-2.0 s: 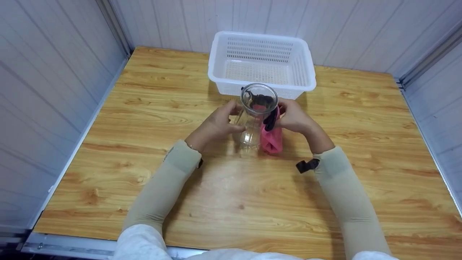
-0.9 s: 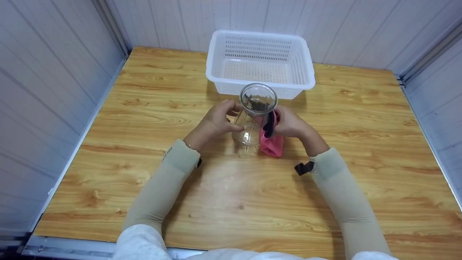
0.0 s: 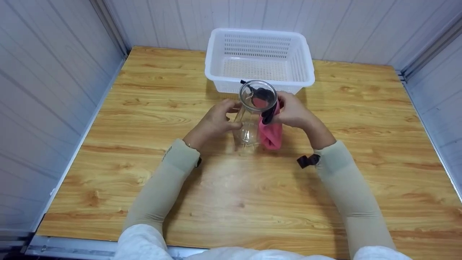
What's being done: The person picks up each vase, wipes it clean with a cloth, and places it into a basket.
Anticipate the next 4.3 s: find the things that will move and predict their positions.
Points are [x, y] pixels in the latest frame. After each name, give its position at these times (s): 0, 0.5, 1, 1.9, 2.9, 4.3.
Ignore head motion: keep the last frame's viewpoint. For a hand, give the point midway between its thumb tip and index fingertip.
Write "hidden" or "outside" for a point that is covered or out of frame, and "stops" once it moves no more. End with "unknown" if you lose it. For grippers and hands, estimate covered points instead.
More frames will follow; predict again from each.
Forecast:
right hand: [262, 112] [263, 123] [263, 122] [263, 114] [263, 122] [264, 124]

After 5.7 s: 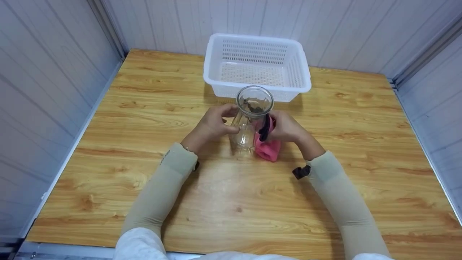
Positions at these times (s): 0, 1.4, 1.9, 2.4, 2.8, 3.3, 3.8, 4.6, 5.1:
right hand: [261, 131] [261, 116] [260, 121] [260, 127] [259, 129] [259, 130] [259, 131] [259, 126] [260, 117]

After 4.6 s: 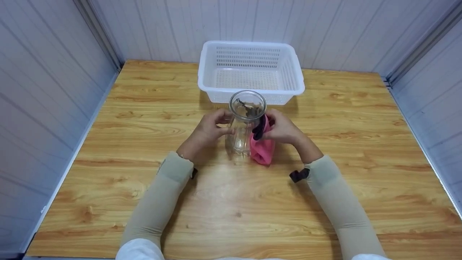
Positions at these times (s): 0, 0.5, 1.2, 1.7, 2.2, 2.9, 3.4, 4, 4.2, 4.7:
right hand: [255, 130] [255, 122] [256, 132] [256, 135] [256, 136] [256, 136] [255, 136] [253, 123] [253, 120] [253, 127]

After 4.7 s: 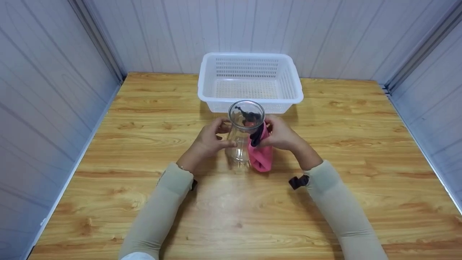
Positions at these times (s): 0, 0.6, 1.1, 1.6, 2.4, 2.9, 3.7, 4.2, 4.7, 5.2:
right hand: [252, 136] [255, 144] [254, 140] [254, 133] [254, 142] [253, 144] [255, 140] [253, 134] [253, 144] [256, 147]

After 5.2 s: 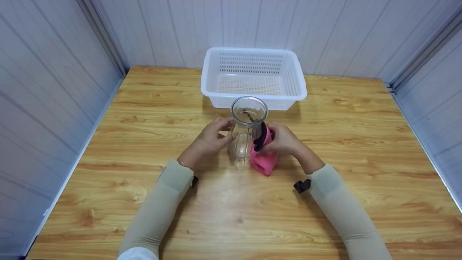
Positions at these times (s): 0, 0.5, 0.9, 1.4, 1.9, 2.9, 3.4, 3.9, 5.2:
right hand: [258, 143] [257, 138] [255, 132] [259, 140] [258, 141] [256, 136] [259, 141] [258, 141] [256, 135]

